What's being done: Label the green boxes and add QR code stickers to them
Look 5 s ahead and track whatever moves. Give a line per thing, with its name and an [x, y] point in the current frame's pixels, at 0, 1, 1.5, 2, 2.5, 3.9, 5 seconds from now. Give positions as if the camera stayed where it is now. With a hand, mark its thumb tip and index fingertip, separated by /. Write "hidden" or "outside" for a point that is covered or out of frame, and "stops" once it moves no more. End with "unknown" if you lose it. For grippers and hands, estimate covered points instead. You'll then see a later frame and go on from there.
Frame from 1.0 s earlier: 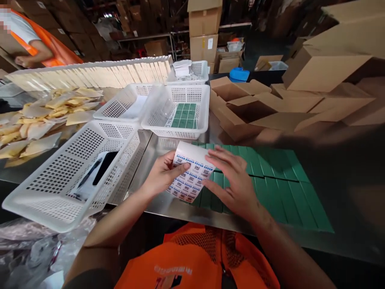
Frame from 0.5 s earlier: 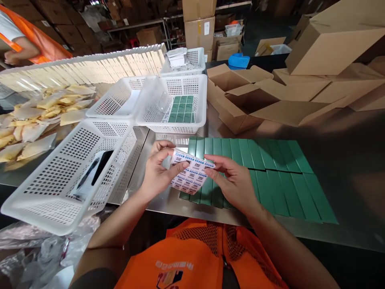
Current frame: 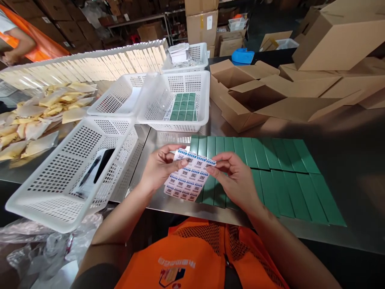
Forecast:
QR sticker sheet: [188, 175] [158, 161] [163, 164] [155, 173] [157, 172] [161, 182] [163, 180]
small QR sticker: hidden hidden hidden [178, 151] [186, 171] [190, 172] [190, 172]
left hand: [190, 161]/[183, 149] [156, 144]/[157, 145] [161, 148]/[162, 150] [160, 152]/[159, 153] [160, 152]/[160, 153] [167, 164]/[164, 166] [168, 161]/[167, 169]
right hand: [207, 166]/[211, 162] [193, 142]/[201, 133] [188, 144]/[194, 139] [182, 152]/[184, 151] [186, 169]/[200, 158] [195, 169]/[209, 159] [171, 171]/[167, 174]

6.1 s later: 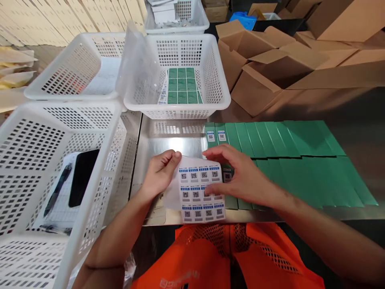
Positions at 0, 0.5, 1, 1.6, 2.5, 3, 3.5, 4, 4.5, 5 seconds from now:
QR sticker sheet: [199, 189] [195, 186] [192, 197] [192, 195] [193, 201] [196, 202] [197, 205] [195, 202] [202, 198] [205, 208]
small QR sticker: hidden hidden hidden hidden hidden hidden [260, 126] [242, 134] stops
left hand: [184, 152]/[175, 169] [187, 160]/[182, 166] [191, 164]/[187, 170] [192, 163]/[186, 171] [194, 168]/[188, 174] [200, 171]/[190, 177] [199, 172]/[188, 180] [199, 170]/[188, 178] [198, 173]/[191, 173] [196, 168]/[192, 175]
right hand: [205, 182]/[204, 156] [215, 167]/[219, 166] [235, 134]/[241, 119] [227, 139]/[234, 131] [241, 176]/[247, 155] [217, 174]/[218, 163] [257, 128]/[266, 120] [243, 137]/[254, 119] [194, 165]/[192, 168] [250, 165]/[247, 167]

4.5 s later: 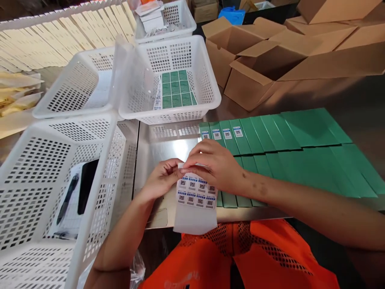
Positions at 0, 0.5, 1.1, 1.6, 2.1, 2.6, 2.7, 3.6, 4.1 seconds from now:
QR sticker sheet: [196, 198] [200, 209] [199, 209] [242, 217] [260, 220] [255, 221] [253, 224] [258, 215] [258, 223]
small QR sticker: hidden [233, 160] [252, 173] stops
small QR sticker: hidden hidden hidden hidden hidden [313, 157] [288, 162] [267, 173] [267, 173]
small QR sticker: hidden hidden hidden hidden hidden hidden hidden [263, 201] [258, 131]
left hand: [190, 174]/[186, 174] [189, 169]/[187, 177] [191, 172]/[186, 180] [205, 173]/[206, 181] [242, 205]/[235, 205] [237, 198]/[230, 206] [234, 202]/[228, 211] [242, 203]/[237, 213] [245, 210]/[239, 222]
right hand: [186, 166]/[185, 169] [239, 162]/[236, 164] [252, 170]/[251, 147] [273, 226]/[259, 181] [278, 203]/[276, 193] [329, 164]/[330, 161] [301, 158]/[295, 155] [272, 199]/[266, 191] [257, 130]/[264, 111]

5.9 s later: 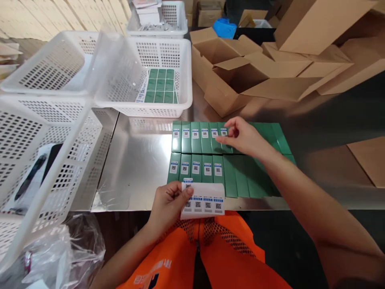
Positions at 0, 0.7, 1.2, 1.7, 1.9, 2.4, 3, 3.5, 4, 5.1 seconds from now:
QR sticker sheet: [203, 200] [209, 204] [209, 207] [210, 196] [211, 196] [214, 209] [216, 211] [217, 208] [218, 213] [230, 207]
small QR sticker: hidden [235, 157] [229, 168] stops
small QR sticker: hidden hidden hidden hidden hidden [255, 161] [241, 167] [244, 168] [248, 168] [248, 168]
small QR sticker: hidden hidden hidden hidden hidden hidden hidden [247, 159] [235, 132] [235, 133]
left hand: [195, 186]/[187, 200] [193, 183]/[190, 197] [191, 185]/[186, 203] [189, 180]/[190, 186] [203, 192]/[197, 182] [202, 186]/[190, 202] [205, 186]/[191, 201] [207, 184]/[192, 200] [207, 188]/[194, 205] [219, 188]/[201, 203]
right hand: [216, 141]/[224, 130] [236, 160]/[238, 157] [227, 167]/[240, 151] [223, 196]/[220, 183] [226, 186]/[224, 174] [253, 159]/[253, 152] [238, 165]/[248, 151] [243, 161]/[246, 160] [231, 133]/[243, 116] [242, 133]/[253, 117]

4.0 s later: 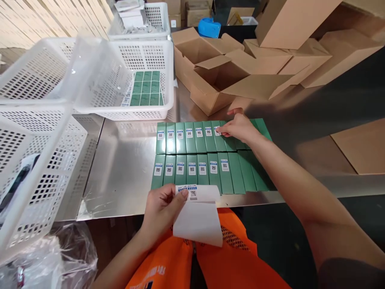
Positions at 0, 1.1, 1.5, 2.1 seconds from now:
QR sticker sheet: [198, 213] [209, 205] stops
left hand: [186, 188]/[175, 206] [198, 187]/[182, 204] [197, 182]/[182, 199] [197, 177]/[192, 200]
right hand: [214, 132]/[225, 114] [225, 131]/[235, 114] [217, 142]/[221, 130] [222, 196]/[220, 207]

